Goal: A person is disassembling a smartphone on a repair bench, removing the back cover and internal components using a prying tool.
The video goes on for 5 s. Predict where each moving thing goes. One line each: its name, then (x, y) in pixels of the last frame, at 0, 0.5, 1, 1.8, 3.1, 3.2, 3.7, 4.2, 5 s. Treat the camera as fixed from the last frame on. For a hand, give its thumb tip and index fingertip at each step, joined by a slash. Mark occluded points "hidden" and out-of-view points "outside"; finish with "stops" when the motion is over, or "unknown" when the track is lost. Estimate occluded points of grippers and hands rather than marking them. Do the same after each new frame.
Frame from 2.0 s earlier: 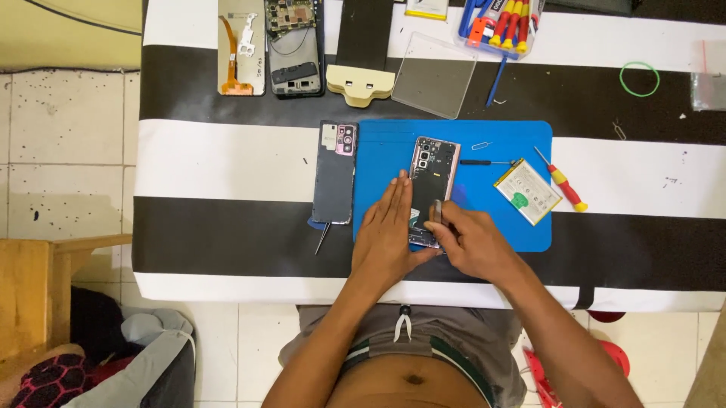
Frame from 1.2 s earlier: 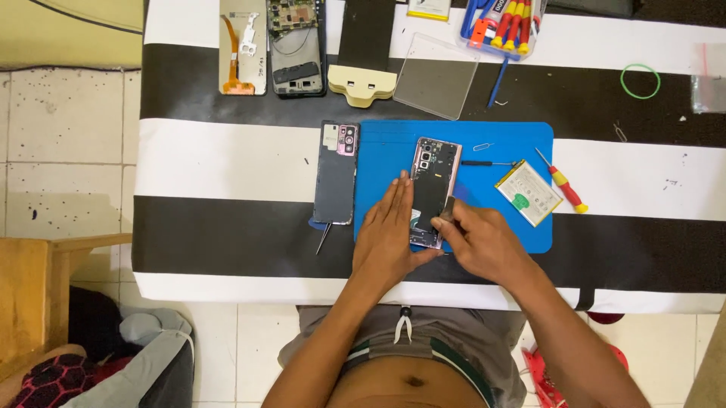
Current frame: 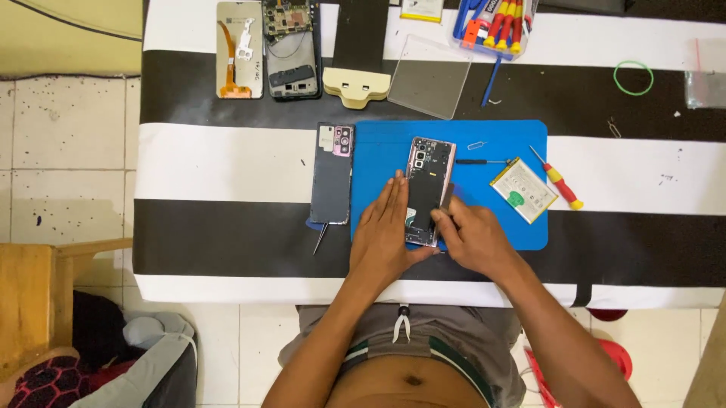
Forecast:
metal tweezers: (446, 205) (458, 215) (458, 216) (459, 213) (458, 233) (461, 228) (465, 237) (475, 226) (487, 232)
left hand: (432, 250)/(405, 180) (434, 252)/(403, 181) (426, 249)/(403, 180) (433, 252)/(403, 180) (433, 251)/(403, 181) (433, 252)/(403, 181) (434, 252)/(403, 180) (433, 251)/(405, 181) (390, 241)/(392, 256)
right hand: (434, 210)/(446, 228) (446, 216)/(460, 241) (451, 218)/(448, 243) (447, 215)/(444, 229) (439, 231)/(449, 249) (447, 228)/(447, 240) (445, 231)/(450, 248) (461, 224)/(454, 238) (473, 227)/(459, 232)

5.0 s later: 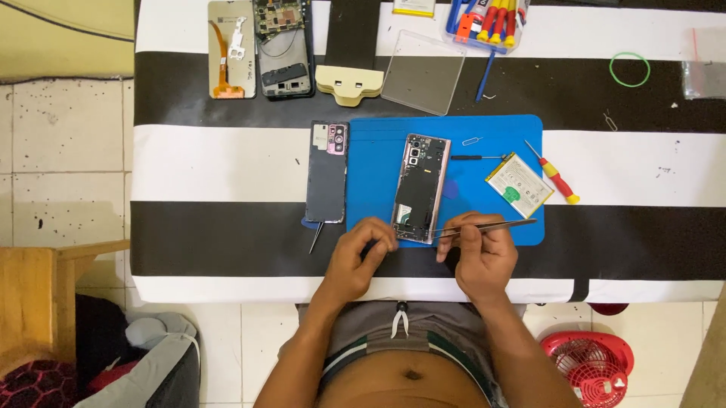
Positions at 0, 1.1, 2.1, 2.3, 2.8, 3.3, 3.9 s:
opened pink smartphone: (421, 188) (421, 188) (412, 217) (411, 218) (381, 234) (387, 206) (419, 187)
metal tweezers: (484, 227) (514, 217) (513, 215) (513, 217) (507, 203) (498, 184) (496, 186)
left hand: (388, 237)/(390, 252) (325, 229)/(317, 212) (377, 261)/(381, 192) (388, 264)/(373, 192) (367, 268)/(334, 196) (372, 207)/(356, 158) (410, 143)/(403, 124)
right hand: (470, 222)/(457, 227) (500, 213)/(487, 217) (500, 213)/(486, 216) (501, 213)/(486, 217) (492, 202)/(483, 211) (482, 182)/(480, 177) (482, 181)/(477, 183)

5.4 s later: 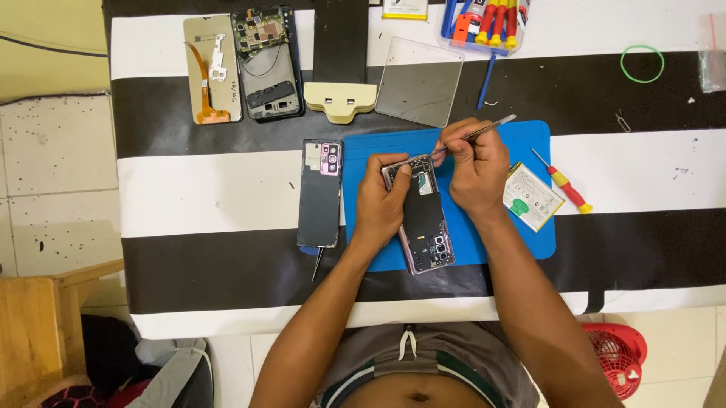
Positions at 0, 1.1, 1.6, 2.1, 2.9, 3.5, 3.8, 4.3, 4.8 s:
metal tweezers: (473, 135) (465, 151) (462, 152) (462, 151) (457, 148) (458, 137) (461, 134) (465, 145) (469, 152)
right hand: (455, 134)/(447, 141) (444, 142)/(438, 150) (442, 143)/(438, 150) (441, 143)/(437, 149) (438, 144)/(436, 146) (446, 131)/(440, 138) (451, 127)/(444, 137) (438, 142)/(436, 151) (448, 146)/(443, 162)

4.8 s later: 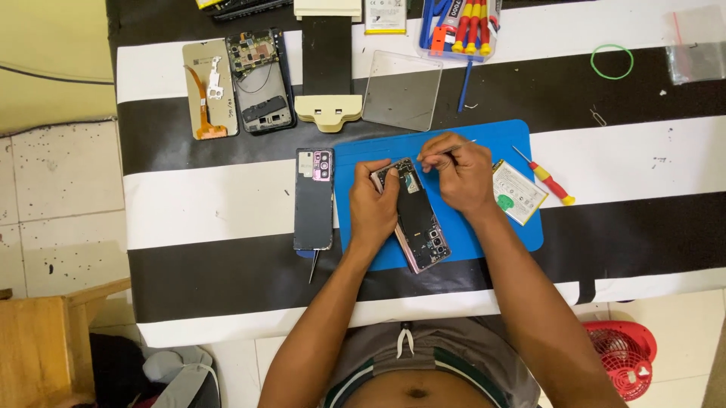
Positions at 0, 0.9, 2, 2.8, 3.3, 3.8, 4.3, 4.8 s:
metal tweezers: (449, 152) (460, 181) (459, 154) (460, 154) (456, 152) (455, 165) (459, 207) (472, 221)
left hand: (389, 170)/(389, 166) (393, 167)/(391, 165) (401, 182)/(386, 159) stops
right hand: (429, 148)/(426, 162) (443, 172)/(440, 188) (437, 149)/(434, 154) (435, 148)/(432, 155) (433, 145)/(431, 154) (432, 155)/(429, 168) (444, 195)/(443, 213) (456, 210)/(454, 229)

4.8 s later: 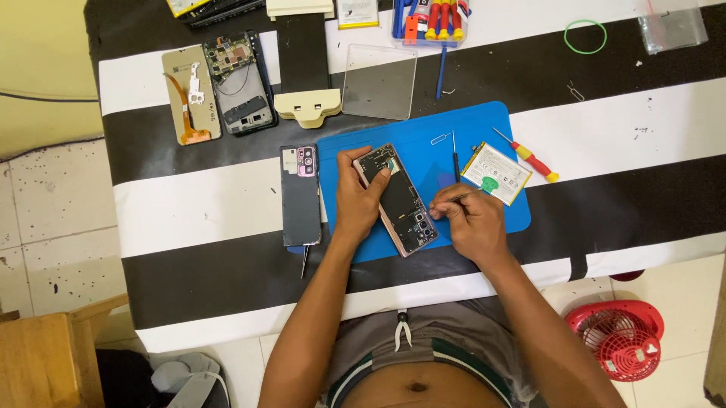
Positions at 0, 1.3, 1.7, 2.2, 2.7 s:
metal tweezers: (455, 203) (460, 198) (455, 196) (447, 174) (425, 162)
left hand: (382, 170)/(368, 151) (384, 169)/(369, 150) (384, 167)/(369, 149) (392, 169)/(376, 148) (388, 179)/(383, 155)
right hand: (438, 193)/(439, 213) (443, 195)/(438, 208) (438, 194)/(439, 209) (437, 188)/(456, 152) (436, 176)/(454, 159)

